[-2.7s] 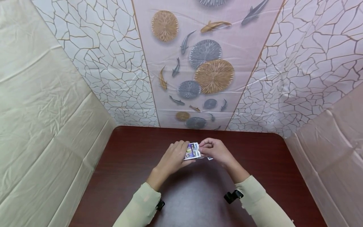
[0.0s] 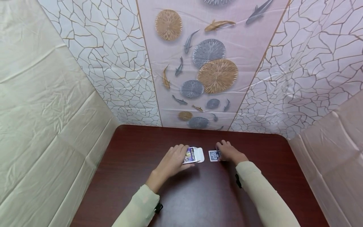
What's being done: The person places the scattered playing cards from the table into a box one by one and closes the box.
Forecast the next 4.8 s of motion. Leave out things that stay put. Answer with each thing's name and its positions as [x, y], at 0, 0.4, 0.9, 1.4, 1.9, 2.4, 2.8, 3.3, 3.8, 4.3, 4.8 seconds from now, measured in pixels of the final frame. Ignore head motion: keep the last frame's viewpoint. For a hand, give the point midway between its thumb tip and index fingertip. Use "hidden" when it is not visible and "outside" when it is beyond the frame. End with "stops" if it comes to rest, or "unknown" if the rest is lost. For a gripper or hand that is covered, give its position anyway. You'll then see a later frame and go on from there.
deck of blue-backed playing cards: [217, 156] [218, 157] [219, 157] [220, 158] [220, 152] [213, 148] [211, 148] [210, 151] [210, 150] [208, 152] [206, 153]
right hand: [221, 154] [222, 155] [223, 155] [224, 155] [225, 149] [219, 146] [217, 145] [215, 149] stops

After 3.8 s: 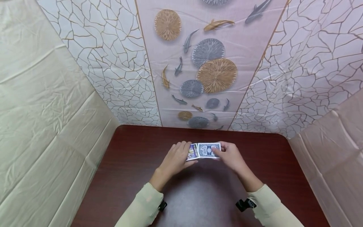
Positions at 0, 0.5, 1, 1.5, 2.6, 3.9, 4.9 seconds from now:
right hand: [215, 148] [212, 149] [212, 149] [210, 150] [206, 152] [205, 150] [204, 148]

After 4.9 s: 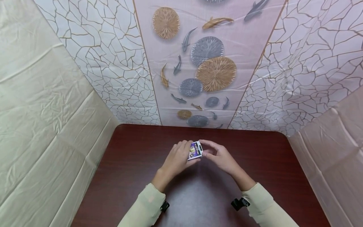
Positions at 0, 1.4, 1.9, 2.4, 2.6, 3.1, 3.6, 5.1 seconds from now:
purple and white card box: [193, 151] [194, 150] [194, 150] [194, 150] [194, 150] [193, 150] [192, 152] [193, 162]
left hand: [199, 150] [200, 150] [201, 150] [200, 149] [200, 149] [198, 148] [197, 150] [197, 158]
right hand: [204, 147] [204, 146] [204, 147] [206, 144] [205, 145] [203, 146] [201, 148] [224, 158]

